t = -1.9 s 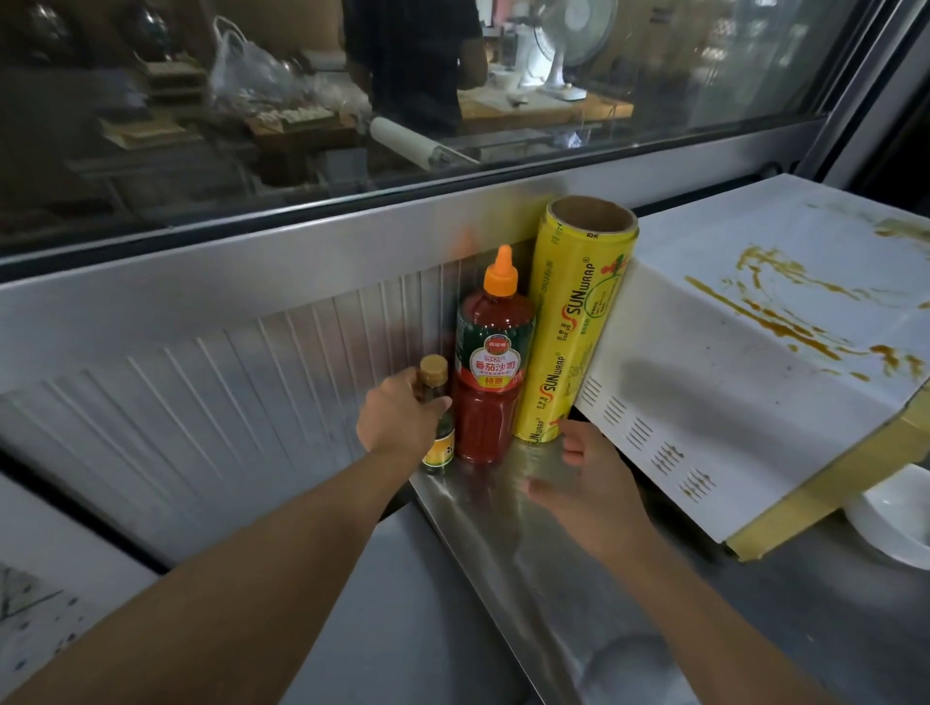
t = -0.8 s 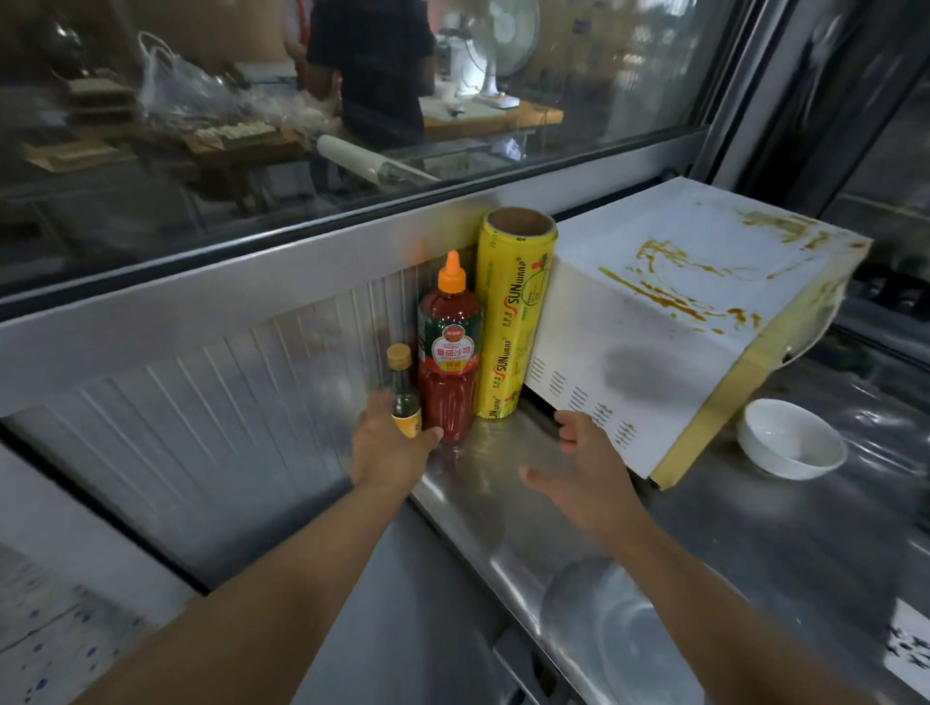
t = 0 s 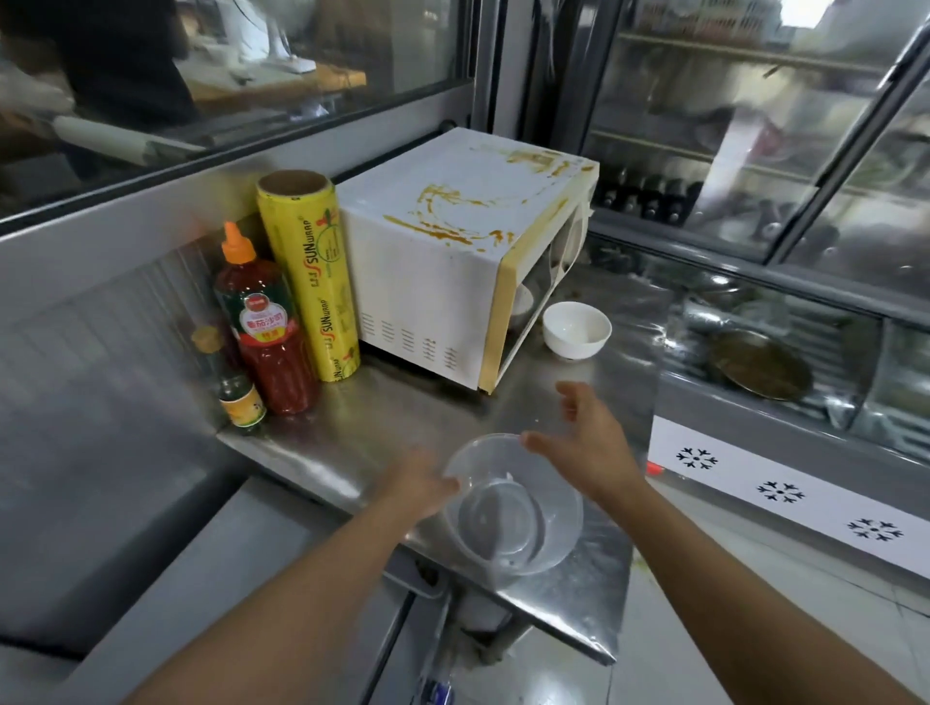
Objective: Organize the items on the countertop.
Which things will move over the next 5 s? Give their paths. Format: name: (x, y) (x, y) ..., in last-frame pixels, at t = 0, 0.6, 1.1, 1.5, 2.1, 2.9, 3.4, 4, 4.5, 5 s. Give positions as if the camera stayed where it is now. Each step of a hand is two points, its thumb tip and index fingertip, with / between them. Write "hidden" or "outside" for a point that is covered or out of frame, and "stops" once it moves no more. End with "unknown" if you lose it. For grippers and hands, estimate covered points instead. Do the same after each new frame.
clear plastic bowl: (510, 503) (541, 449) (571, 397) (569, 399) (567, 403) (551, 424) (471, 437) (357, 435) (334, 424) (336, 424)
white ceramic bowl: (577, 330) (577, 330) (577, 330) (573, 329) (588, 320) (544, 392) (464, 420) (355, 424) (332, 414) (334, 414)
left hand: (459, 477)/(434, 459) (486, 430)/(495, 429) (532, 376)/(534, 373) (527, 376)/(528, 375) (519, 387)/(526, 387) (488, 412)/(494, 415) (396, 439)/(407, 437) (287, 453)/(291, 456) (276, 447)/(278, 448) (283, 448)/(279, 442)
right hand: (518, 433)/(556, 379) (580, 379)/(607, 349) (599, 329)/(622, 314) (588, 322)/(608, 322) (617, 334)/(618, 332) (595, 380)/(592, 380) (517, 394)/(510, 381) (390, 402)/(410, 387) (364, 395)/(382, 381) (362, 407)/(383, 381)

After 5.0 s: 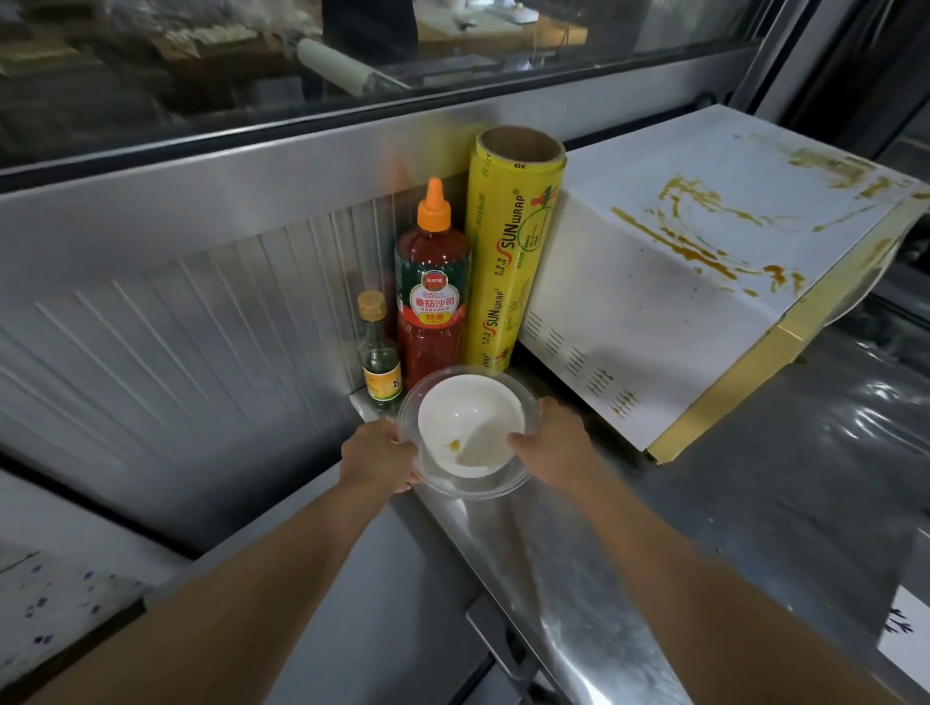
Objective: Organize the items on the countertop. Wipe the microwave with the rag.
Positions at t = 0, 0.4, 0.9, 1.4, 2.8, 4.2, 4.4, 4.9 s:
left hand: (409, 444)/(406, 436) (419, 448)/(381, 422) (509, 458)/(473, 404) (706, 567)/(652, 478) outside outside outside (809, 570)/(782, 554)
right hand: (505, 431)/(534, 405) (520, 449)/(564, 395) (627, 522)/(686, 452) (811, 657)/(911, 558) outside outside outside (818, 574)/(793, 524)

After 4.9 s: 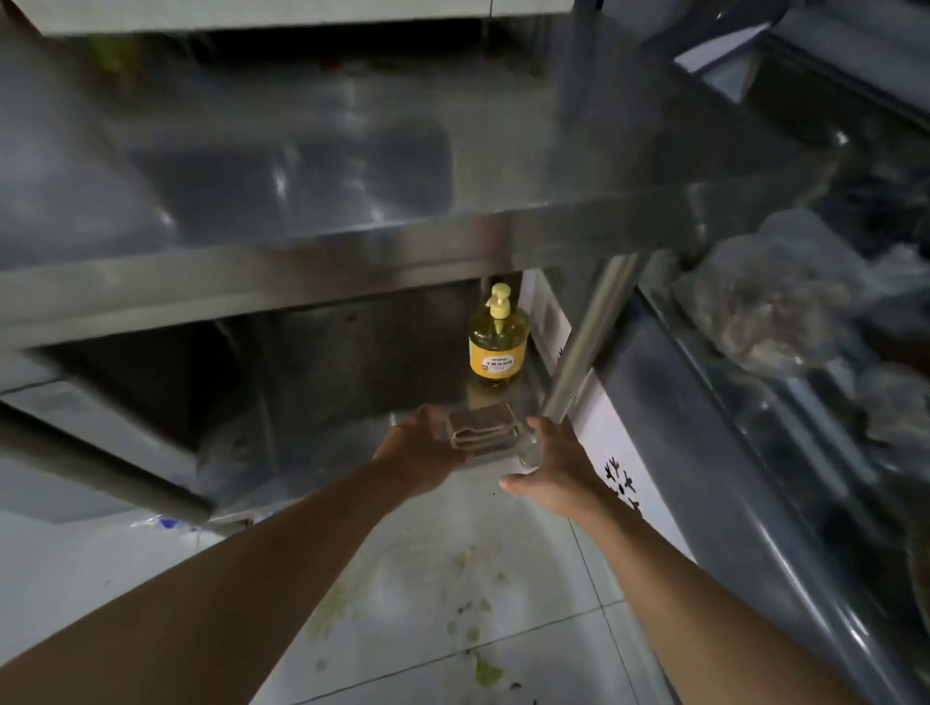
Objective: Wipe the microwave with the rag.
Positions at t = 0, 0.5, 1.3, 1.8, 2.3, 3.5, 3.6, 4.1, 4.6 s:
brown rag: (485, 432) (476, 436) (481, 455) (499, 435) hidden hidden hidden hidden hidden
left hand: (466, 453)/(451, 422) (448, 458)/(435, 432) (444, 454)/(428, 422) (455, 439)/(436, 375) outside unknown
right hand: (498, 478)/(527, 413) (469, 463)/(474, 430) (500, 444)/(488, 414) (536, 396)/(507, 369) unknown

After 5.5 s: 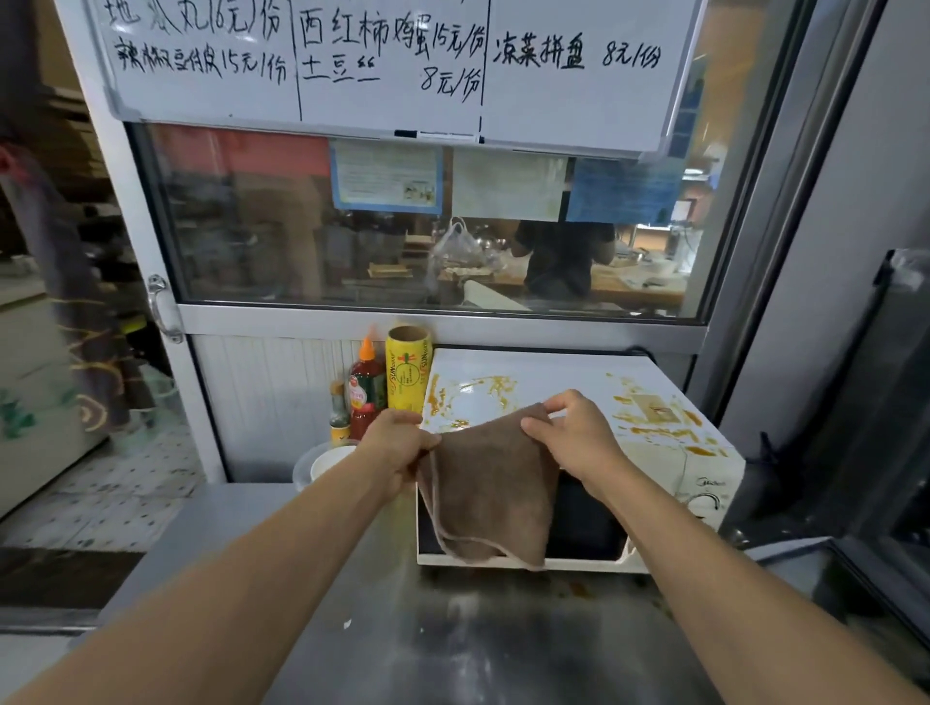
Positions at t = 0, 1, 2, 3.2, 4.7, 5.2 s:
brown rag: (490, 487) (523, 425) (462, 432) (465, 432) (510, 382) (475, 378)
left hand: (440, 440)/(432, 420) (474, 386)/(471, 373) (401, 432)/(394, 407) (407, 431)/(400, 409) (426, 399)/(432, 393) (432, 398)/(435, 387)
right hand: (522, 418)/(536, 412) (548, 380)/(555, 367) (415, 427)/(433, 400) (426, 430)/(432, 403) (482, 370)/(494, 356) (443, 369)/(453, 353)

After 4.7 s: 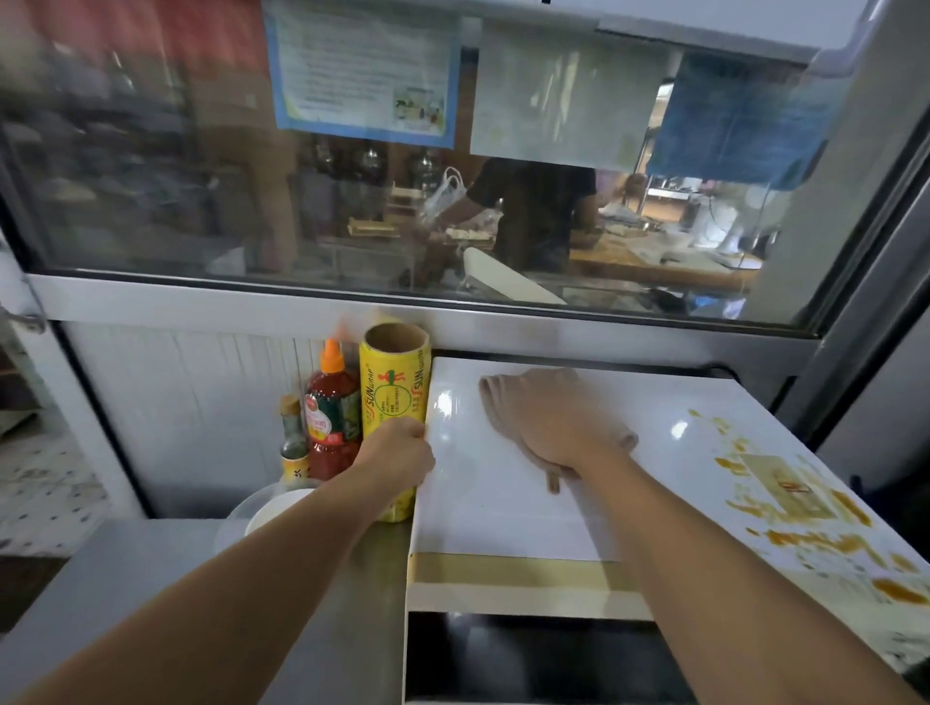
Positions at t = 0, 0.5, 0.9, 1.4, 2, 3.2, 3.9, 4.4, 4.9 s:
brown rag: (549, 422) (496, 413) (488, 425) (496, 394) (511, 408) (470, 469) (513, 553) (619, 547) (642, 506)
left hand: (421, 456)/(431, 440) (433, 456)/(436, 432) (429, 454)/(418, 415) (438, 432)/(424, 398) (432, 454)/(417, 426) (388, 471)/(377, 437) (410, 512)/(404, 469) (450, 520)/(458, 461) (501, 478)/(521, 443)
right hand: (509, 402)/(524, 376) (449, 400)/(463, 369) (437, 411)/(447, 377) (455, 372)/(461, 350) (467, 397)/(470, 367) (408, 476)/(399, 443) (456, 546)/(441, 486) (565, 527)/(566, 467) (586, 482)/(589, 434)

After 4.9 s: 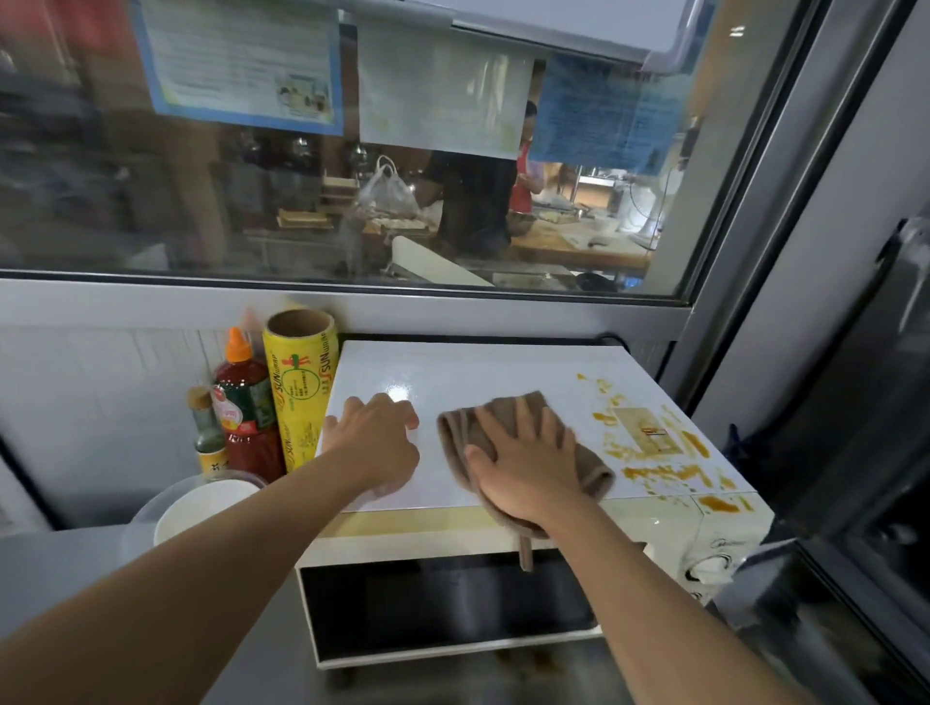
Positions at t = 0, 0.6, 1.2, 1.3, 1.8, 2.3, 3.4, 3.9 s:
brown rag: (523, 459) (488, 412) (474, 380) (497, 377) (507, 374) (616, 374) (597, 420) (616, 449)
left hand: (395, 446)/(418, 414) (408, 399)/(421, 374) (415, 386)/(412, 367) (413, 387)/(412, 362) (426, 386)/(420, 350) (479, 381)/(497, 361) (508, 409)/(528, 386) (508, 436)/(529, 410)
right hand: (472, 442)/(480, 401) (450, 397)/(445, 368) (440, 363)/(434, 343) (467, 357)/(467, 336) (477, 354)/(474, 334) (583, 348)/(605, 340) (564, 401)/(575, 372) (572, 429)/(590, 397)

